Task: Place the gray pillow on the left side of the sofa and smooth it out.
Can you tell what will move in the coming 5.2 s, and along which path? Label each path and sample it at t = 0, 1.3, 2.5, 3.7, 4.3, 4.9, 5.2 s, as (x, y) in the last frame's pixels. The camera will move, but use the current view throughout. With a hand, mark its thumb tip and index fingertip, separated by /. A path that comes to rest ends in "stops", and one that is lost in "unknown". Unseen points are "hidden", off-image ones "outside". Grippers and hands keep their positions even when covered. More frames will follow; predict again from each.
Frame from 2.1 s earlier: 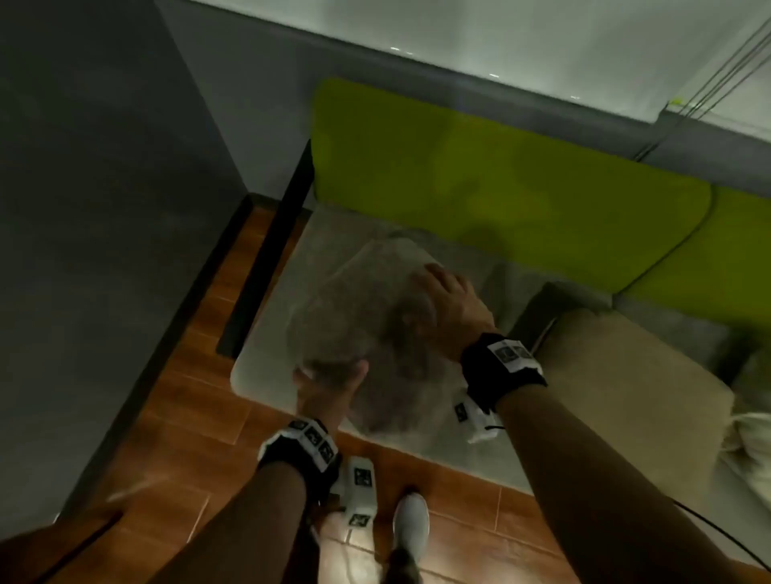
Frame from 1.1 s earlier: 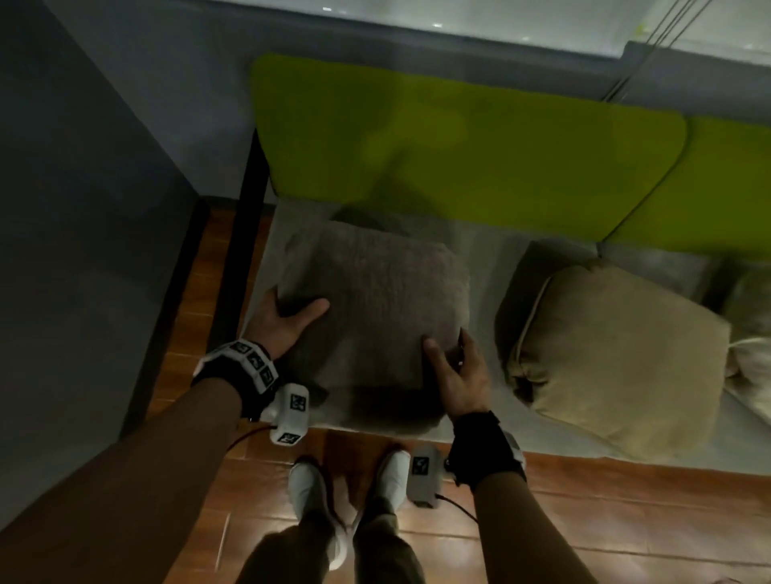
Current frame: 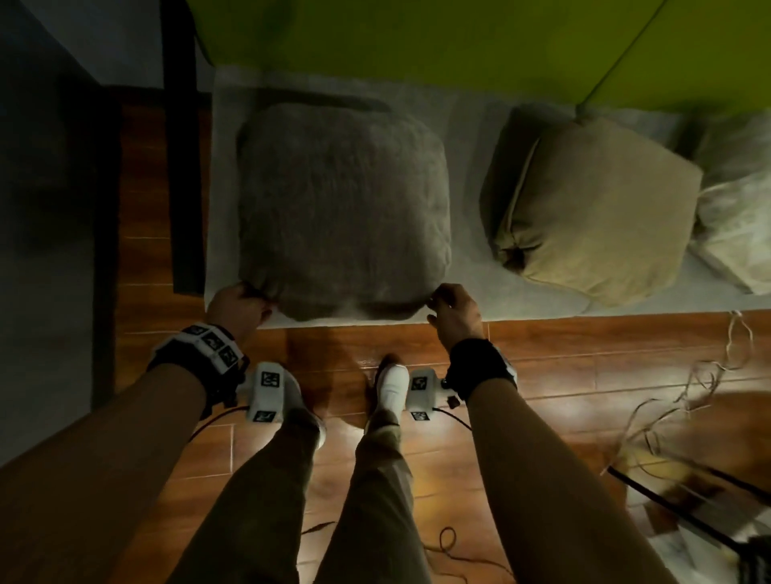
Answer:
gray pillow: (345, 210) (348, 208) (348, 216) (349, 223) (360, 218) (349, 216) (353, 222)
left hand: (273, 305)/(278, 306) (282, 292)/(281, 286) (239, 316)/(232, 311) (229, 341)/(222, 328) (368, 265)/(347, 209) (366, 269)/(348, 214) (359, 271)/(340, 215)
right hand: (433, 299)/(428, 288) (430, 276)/(425, 279) (463, 305)/(458, 305) (464, 306)/(471, 307) (365, 261)/(386, 222) (434, 294)/(451, 269) (461, 319)/(462, 317)

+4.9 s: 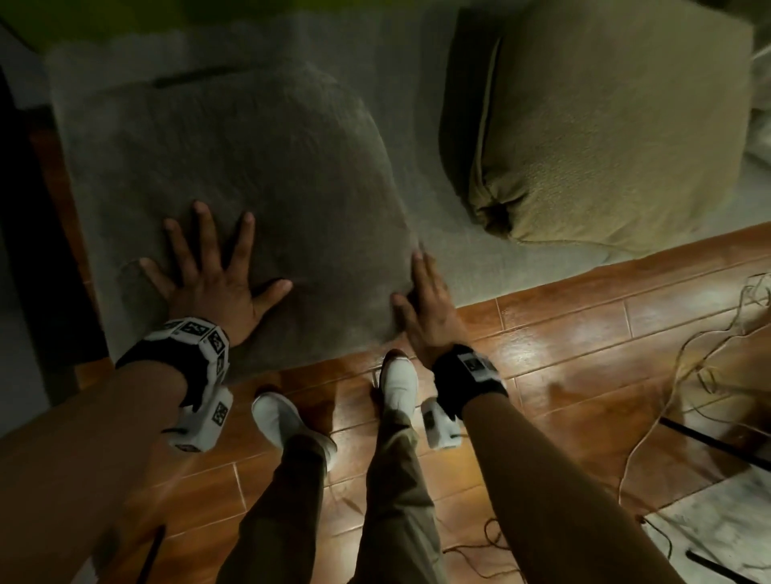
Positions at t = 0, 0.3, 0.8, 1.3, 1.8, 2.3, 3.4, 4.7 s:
gray pillow: (247, 217) (251, 225) (253, 213) (256, 211) (252, 209) (250, 213) (250, 225) (201, 258)
left hand: (291, 283)/(244, 215) (279, 289)/(230, 219) (289, 278)/(242, 193) (315, 267)/(277, 202) (295, 267)/(253, 204) (291, 274)/(249, 207) (257, 328)/(212, 281) (79, 417)/(49, 408)
right hand: (395, 293)/(413, 253) (438, 317)/(439, 315) (316, 292)/(320, 228) (329, 282)/(343, 227) (430, 310)/(433, 300) (425, 315)/(437, 299) (322, 312)/(334, 251) (191, 399)/(143, 322)

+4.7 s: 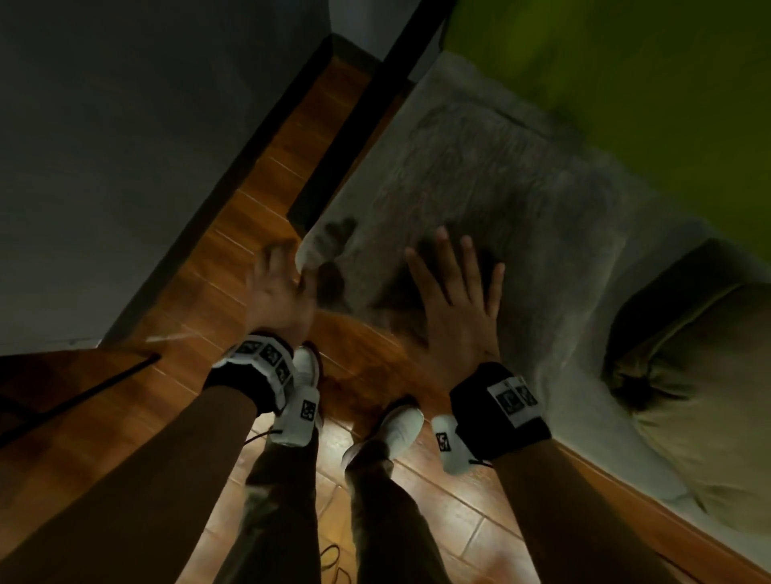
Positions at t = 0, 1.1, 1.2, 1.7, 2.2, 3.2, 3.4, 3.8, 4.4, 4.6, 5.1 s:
gray pillow: (476, 247) (498, 250) (498, 250) (486, 246) (483, 244) (492, 250) (481, 262) (482, 267) (476, 266) (475, 259) (487, 251)
left hand: (312, 262)/(293, 239) (349, 253)/(337, 233) (390, 169)/(367, 144) (485, 213)/(489, 166) (481, 172)/(474, 132) (481, 99)/(470, 120) (441, 111)/(443, 129) (441, 138)/(429, 152) (437, 143)/(439, 137) (433, 140)/(436, 141) (436, 91)/(455, 67)
right hand: (390, 316)/(414, 250) (622, 295)/(644, 267) (632, 255)/(670, 215) (545, 249)/(573, 211) (567, 241)/(597, 233) (600, 225)/(581, 235) (591, 233)/(576, 226) (602, 247)/(587, 240) (594, 251)/(586, 251) (612, 238)/(597, 234) (655, 210)/(661, 205)

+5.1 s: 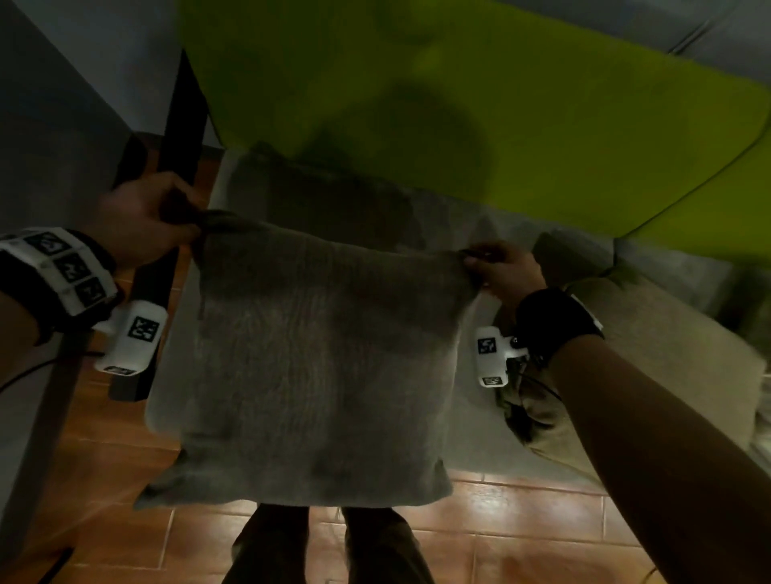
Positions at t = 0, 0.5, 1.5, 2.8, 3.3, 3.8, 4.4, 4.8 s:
gray pillow: (323, 365) (330, 370) (329, 376) (329, 345) (319, 347) (329, 347) stops
left hand: (198, 233)/(201, 210) (219, 236)/(224, 234) (199, 221)/(207, 208) (290, 279)/(287, 232) (292, 314)/(322, 263) (282, 230)/(280, 222) (246, 179)/(239, 177) (317, 319)/(323, 261)
right hand: (465, 258)/(470, 249) (483, 251)/(486, 243) (486, 249)/(484, 238) (401, 302)/(409, 260) (388, 314)/(382, 255) (405, 293)/(415, 260) (418, 309)/(426, 270) (372, 343)/(372, 276)

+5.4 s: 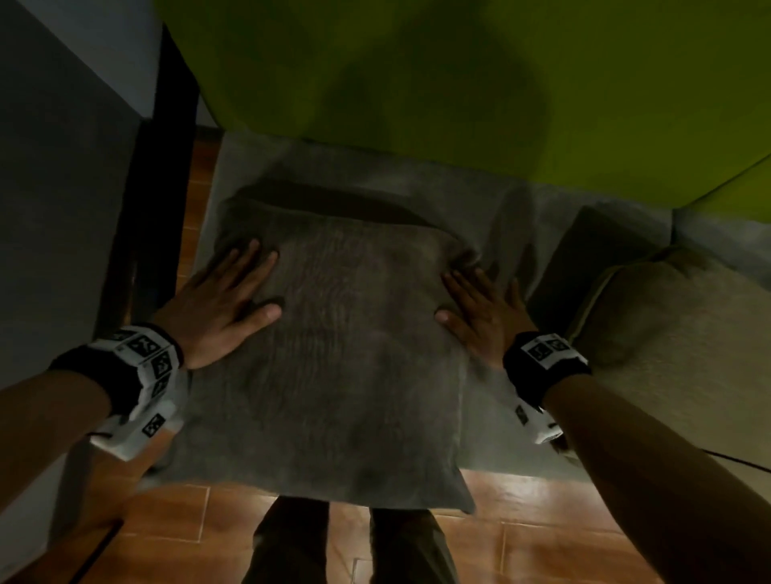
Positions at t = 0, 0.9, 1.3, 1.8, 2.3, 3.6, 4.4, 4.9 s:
gray pillow: (331, 349) (350, 322) (347, 319) (356, 306) (354, 307) (338, 341) (336, 113) (320, 137)
left hand: (276, 310)/(273, 255) (286, 397)/(262, 326) (275, 459)/(259, 371) (190, 425)/(191, 387) (160, 457)/(166, 440) (266, 287)/(250, 271) (142, 38)/outside (164, 69)/(136, 38)
right hand: (437, 311)/(445, 275) (385, 390)/(415, 330) (359, 499)/(414, 410) (429, 509)/(459, 428) (458, 513)/(462, 465) (451, 312)/(456, 304) (380, 119)/(461, 25) (354, 131)/(431, 75)

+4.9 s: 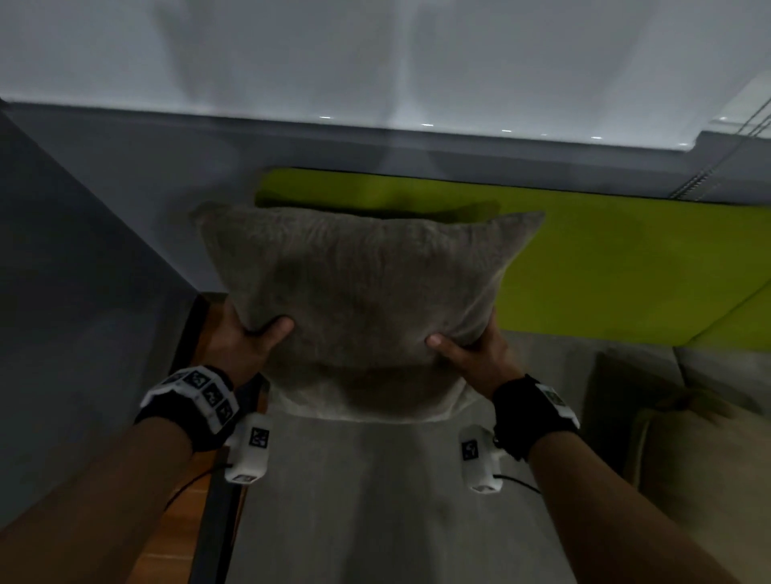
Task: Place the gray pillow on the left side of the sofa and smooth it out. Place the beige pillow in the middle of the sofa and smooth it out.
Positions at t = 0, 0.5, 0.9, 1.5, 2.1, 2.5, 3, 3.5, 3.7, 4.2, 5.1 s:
gray pillow: (364, 311) (348, 317) stops
beige woven pillow: (711, 488) (711, 488) (711, 488) (723, 513) (718, 497) (687, 484) (671, 472) (672, 467) (681, 473) (675, 476) (693, 496)
left hand: (294, 316)/(257, 281) (326, 367)/(321, 320) (693, 534)/(682, 500) outside/(667, 474) outside/(680, 488) outside outside outside outside outside outside/(753, 524)
right hand: (427, 340)/(471, 287) (514, 399)/(529, 361) outside outside outside outside outside outside outside outside outside

